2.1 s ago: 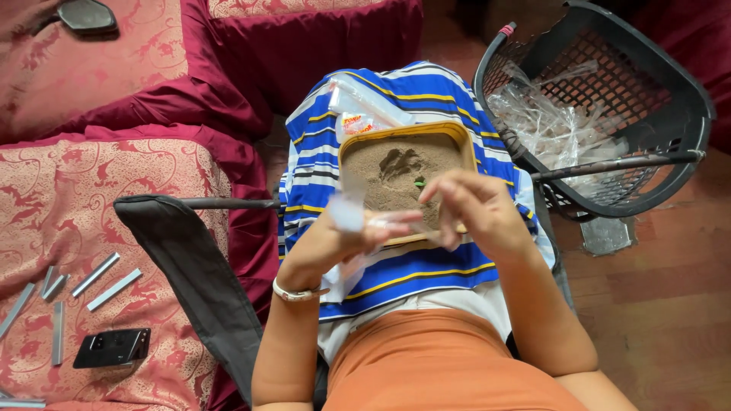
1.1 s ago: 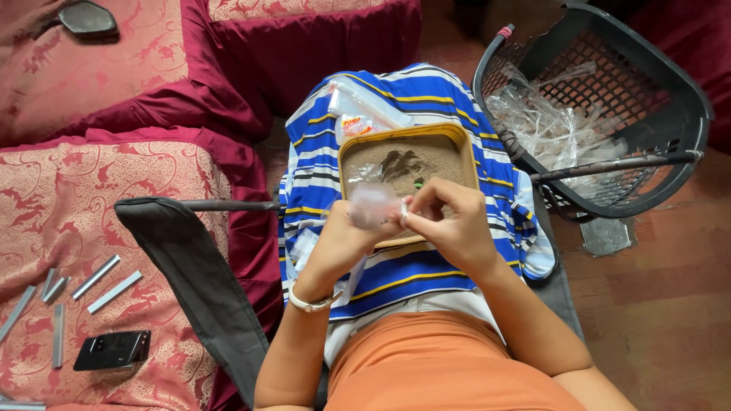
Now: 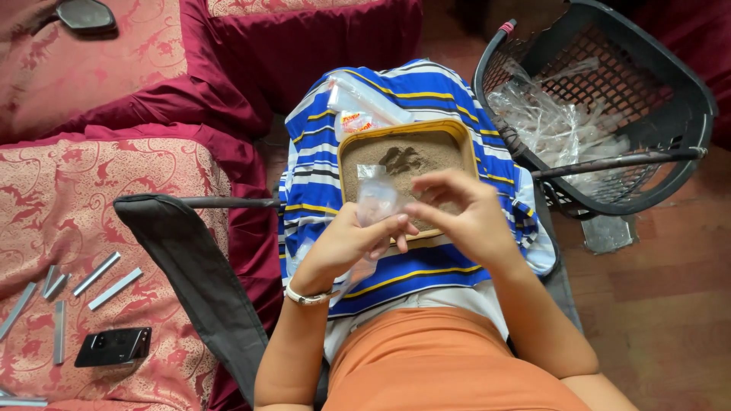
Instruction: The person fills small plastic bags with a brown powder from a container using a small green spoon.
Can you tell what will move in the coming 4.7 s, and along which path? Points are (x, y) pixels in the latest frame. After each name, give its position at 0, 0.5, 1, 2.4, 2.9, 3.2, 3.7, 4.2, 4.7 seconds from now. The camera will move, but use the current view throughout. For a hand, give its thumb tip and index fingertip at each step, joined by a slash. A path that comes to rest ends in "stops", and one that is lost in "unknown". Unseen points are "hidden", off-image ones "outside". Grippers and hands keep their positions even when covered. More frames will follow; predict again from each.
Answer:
small green spoon: (422, 181) (422, 181) (426, 178) (445, 154) (428, 172) (415, 187) stops
bunch of clear plastic bags: (372, 211) (344, 200) (347, 211) (346, 206) (347, 211) (359, 228) (388, 257) (369, 244) (379, 247)
small clear plastic bag: hidden (393, 219) (384, 212) (381, 211) (384, 208) (374, 231) (437, 213) (438, 238) (435, 208)
left hand: (408, 220)/(414, 233) (380, 189)/(389, 206) (398, 201)/(391, 198) (393, 201)/(395, 194) (400, 226)/(387, 215) (403, 239)/(395, 225) (419, 282)/(431, 273) (394, 280)/(397, 257) (407, 271)/(415, 280)
right hand: (406, 210)/(414, 181) (412, 221)/(410, 218) (424, 182)/(419, 171) (498, 135)/(461, 143) (396, 191)/(381, 188) (379, 232)/(366, 234) (484, 146)/(456, 146) (515, 209)/(463, 207) (507, 126)/(471, 129)

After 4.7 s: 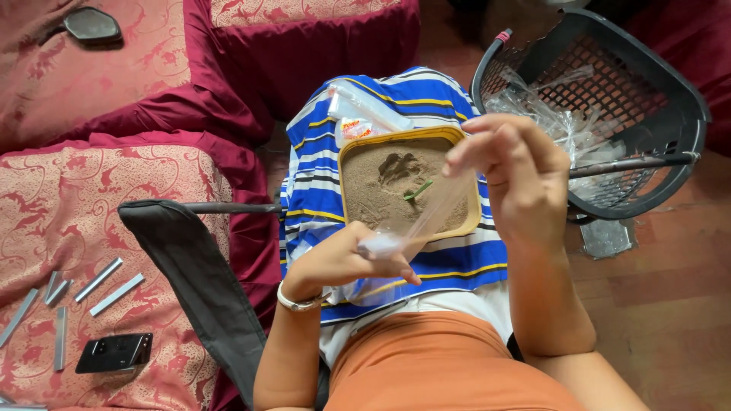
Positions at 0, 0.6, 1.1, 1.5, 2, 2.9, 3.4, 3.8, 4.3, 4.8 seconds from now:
small green spoon: (418, 191) (418, 191) (418, 191) (418, 191) (418, 191) (418, 191) (418, 191) (426, 174) (431, 172) (450, 165)
bunch of clear plastic bags: (380, 249) (362, 213) (372, 208) (372, 218) (375, 220) (365, 211) (356, 213) (345, 208) (349, 209) (353, 207)
small clear plastic bag: (435, 210) (414, 197) (404, 213) (402, 213) (456, 193) hidden hidden hidden hidden hidden
left hand: (408, 273)/(416, 282) (401, 233)/(403, 228) (401, 202)/(413, 226) (417, 226)/(398, 230) (420, 242)/(416, 233) (403, 214)/(401, 229) (404, 217)/(402, 210) (389, 212)/(385, 203) (395, 215)/(389, 201) (398, 213)/(390, 198)
right hand: (505, 129)/(470, 133) (452, 169)/(417, 156) (413, 214)/(420, 216) (402, 215)/(409, 218) (506, 144)/(503, 155) (408, 209)/(406, 210) (409, 206)/(414, 206) (428, 171)/(425, 161) (441, 160)/(435, 157) (470, 151)/(465, 147)

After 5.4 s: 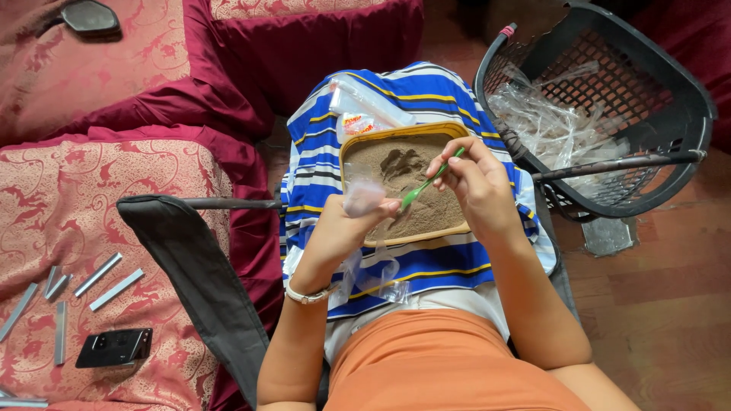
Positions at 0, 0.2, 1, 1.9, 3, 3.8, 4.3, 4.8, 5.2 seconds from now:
bunch of clear plastic bags: (361, 205) (363, 206) (350, 205) (392, 255) (380, 216) (365, 214) (374, 212) (365, 215) (354, 211)
small clear plastic bag: (393, 215) (395, 214) (400, 207) (457, 229) (417, 223) (527, 156) hidden hidden hidden
small clear plastic bag: hidden hidden hidden hidden hidden hidden hidden (404, 214) (387, 206)
left hand: (404, 205)/(402, 198) (402, 204)/(402, 199) (404, 208)/(402, 192) (422, 296)/(429, 291) (415, 221)/(387, 248) (391, 215)/(407, 222) (410, 225)/(412, 233) (415, 226)/(411, 217) (396, 201)/(397, 196)
right hand: (453, 158)/(447, 155) (460, 154)/(452, 150) (395, 219)/(394, 184) (520, 131)/(493, 133) (408, 213)/(421, 214) (597, 124)/(600, 141) (408, 215)/(414, 201) (416, 218)/(418, 212) (435, 176)/(435, 155)

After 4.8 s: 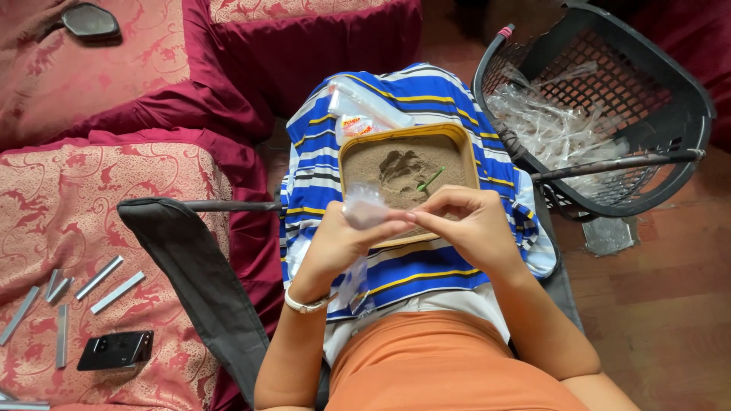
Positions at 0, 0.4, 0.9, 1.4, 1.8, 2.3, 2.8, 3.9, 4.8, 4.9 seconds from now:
small green spoon: (429, 180) (426, 183) (432, 176) (451, 166) (430, 182) (413, 194) stops
bunch of clear plastic bags: (363, 216) (352, 212) (353, 209) (357, 209) (357, 209) (338, 208) (372, 225) (383, 228) (379, 212) (368, 211)
small clear plastic bag: (402, 215) (385, 207) (387, 205) (394, 204) (394, 208) (392, 204) (385, 231) (419, 199) (409, 205) (428, 187)
left hand: (412, 226)/(408, 217) (394, 202)/(394, 197) (395, 209)/(391, 197) (402, 213)/(393, 194) (407, 207)/(401, 195) (402, 210)/(394, 201) (424, 247)/(417, 237) (419, 242)/(410, 265) (429, 222)/(417, 213) (415, 220)/(411, 205)
right hand: (414, 218)/(415, 213) (433, 176)/(432, 156) (439, 166)/(435, 162) (470, 147)/(465, 143) (456, 170)/(440, 169) (408, 198)/(406, 179) (390, 239)/(382, 244) (440, 184)/(417, 182) (416, 204)/(416, 204) (441, 180)/(438, 179)

